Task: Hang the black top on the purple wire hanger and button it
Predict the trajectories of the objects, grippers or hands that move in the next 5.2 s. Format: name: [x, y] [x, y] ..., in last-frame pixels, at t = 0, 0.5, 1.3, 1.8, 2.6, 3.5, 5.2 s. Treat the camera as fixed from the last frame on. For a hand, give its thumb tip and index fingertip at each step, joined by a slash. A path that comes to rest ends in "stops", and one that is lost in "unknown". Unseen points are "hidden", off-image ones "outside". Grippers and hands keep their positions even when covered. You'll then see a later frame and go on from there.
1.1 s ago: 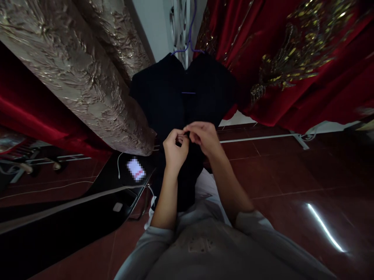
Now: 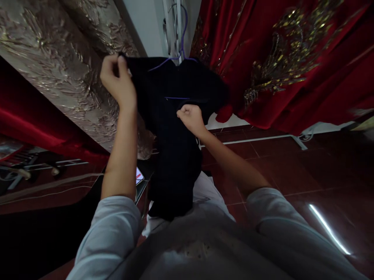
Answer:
black top: [175, 128] [178, 144] [174, 159] [174, 151] [175, 159] [174, 149] [181, 130]
left hand: [128, 53]/[128, 69] [164, 113]/[161, 114] [179, 123]/[176, 131] [168, 120]/[165, 127] [151, 143]/[154, 141] [133, 98]/[134, 103] [139, 74]/[151, 69]
right hand: [178, 112]/[182, 118] [186, 144]/[190, 143] [173, 113]/[177, 122] [184, 88]/[182, 96] [179, 95]/[175, 105] [196, 107]/[202, 110] [241, 101]/[246, 102]

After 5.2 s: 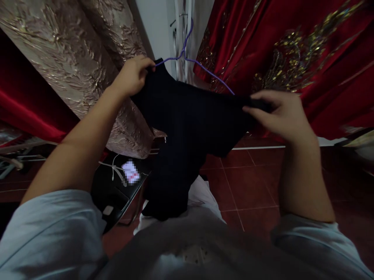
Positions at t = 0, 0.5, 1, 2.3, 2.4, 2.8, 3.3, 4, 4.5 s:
black top: [181, 132] [180, 134] [181, 132] [172, 134] [173, 124] [176, 137] [178, 133] [175, 130] [176, 129]
purple wire hanger: [182, 72] [181, 72] [190, 70] [150, 69] [165, 44] [176, 74] [174, 79] stops
left hand: [145, 76]/[157, 72] [151, 68]/[152, 64] [161, 72]/[156, 79] [124, 69]/[125, 61] [136, 87]/[142, 76] [164, 112]/[167, 108] [171, 127]/[166, 119] [179, 145]/[183, 147] [181, 147]/[181, 142]

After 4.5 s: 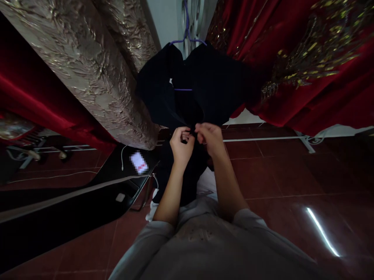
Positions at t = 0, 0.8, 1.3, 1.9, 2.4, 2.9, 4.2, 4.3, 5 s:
black top: [186, 118] [186, 118] [186, 117] [187, 115] [189, 116] [188, 132] [184, 147] [184, 147] [180, 145]
left hand: [191, 137]/[191, 132] [187, 135]/[184, 132] [189, 136]/[188, 133] [194, 135]/[196, 133] [190, 54]/[191, 59] [161, 106]/[156, 111] [188, 109]/[186, 122] [188, 113]/[183, 125] [150, 121]/[146, 123]
right hand: [197, 121]/[198, 129] [191, 128]/[191, 134] [192, 132]/[192, 137] [216, 27]/[199, 64] [193, 88]/[199, 96] [194, 110]/[199, 117] [194, 78]/[198, 97] [194, 79]/[200, 98] [188, 85]/[188, 85]

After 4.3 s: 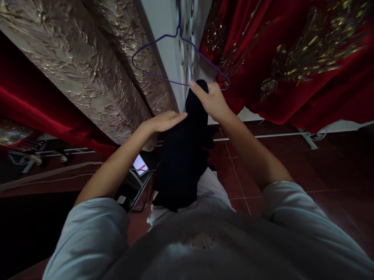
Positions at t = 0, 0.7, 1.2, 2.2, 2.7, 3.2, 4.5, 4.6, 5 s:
black top: [183, 149] [179, 146] [184, 141] [184, 142] [188, 119] [186, 123] [172, 141] [179, 123] [182, 128]
purple wire hanger: [179, 58] [179, 58] [200, 54] [195, 57] [182, 46] [182, 49] [187, 80] [214, 46] [193, 51]
left hand: [185, 114]/[181, 126] [148, 123]/[143, 126] [150, 110]/[152, 110] [157, 66]/[156, 66] [148, 49]/[142, 62] [148, 63]/[148, 67] [171, 91]/[165, 77] [130, 78]/[148, 95] [163, 105]/[160, 102]
right hand: [190, 79]/[197, 98] [184, 86]/[185, 85] [216, 77]/[229, 84] [214, 86]/[217, 74] [241, 33]/[235, 48] unknown

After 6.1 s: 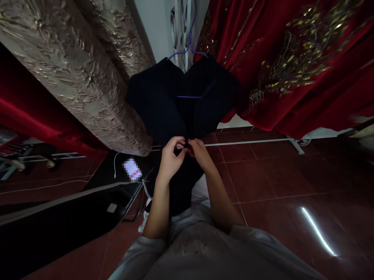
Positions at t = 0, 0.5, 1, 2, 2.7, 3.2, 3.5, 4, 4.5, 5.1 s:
black top: [181, 128] [181, 126] [181, 129] [181, 128] [181, 131] [180, 135] [178, 149] [177, 152] [176, 152] [175, 142]
purple wire hanger: [189, 67] [189, 67] [189, 67] [189, 67] [189, 67] [189, 67] [189, 67] [189, 67] [189, 67] [198, 68]
left hand: [188, 149]/[187, 142] [189, 147]/[185, 137] [189, 147]/[186, 140] [186, 143]/[178, 134] [199, 67]/[194, 70] [143, 101]/[143, 106] [170, 99]/[170, 101] [176, 108]/[179, 120] [159, 135]/[157, 136] [155, 72]/[156, 72]
right hand: [187, 140]/[189, 146] [189, 142]/[192, 146] [194, 114]/[195, 120] [190, 111]/[189, 115] [193, 68]/[196, 80] [176, 111]/[180, 116] [179, 120]/[184, 114] [179, 98]/[183, 101] [185, 87]/[188, 91] [197, 97]/[201, 102]

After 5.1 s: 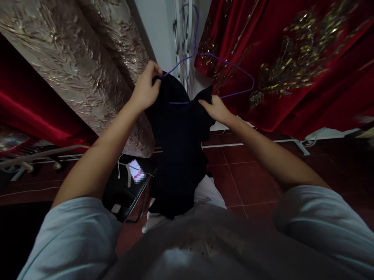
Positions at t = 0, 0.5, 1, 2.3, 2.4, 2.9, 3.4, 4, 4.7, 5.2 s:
black top: [177, 144] [186, 129] [185, 129] [174, 154] [175, 145] [181, 123] [184, 137] [181, 131] stops
purple wire hanger: [199, 73] [189, 62] [192, 64] [160, 104] [154, 95] [164, 46] [182, 69] stops
left hand: [158, 77]/[158, 77] [154, 73]/[151, 65] [149, 76]/[145, 78] [152, 91]/[154, 89] [147, 78]/[143, 76] [146, 74]/[142, 56] [179, 125]/[178, 125] [176, 140]/[172, 134] [187, 143]/[185, 141] [184, 101]/[179, 87]
right hand: [199, 100]/[202, 105] [241, 70]/[241, 77] [244, 70]/[230, 79] [210, 96]/[212, 107] [220, 78]/[216, 93] [242, 31]/[236, 47] [245, 95]/[252, 88] [187, 139]/[187, 152] [190, 115]/[187, 122] [189, 72]/[188, 85]

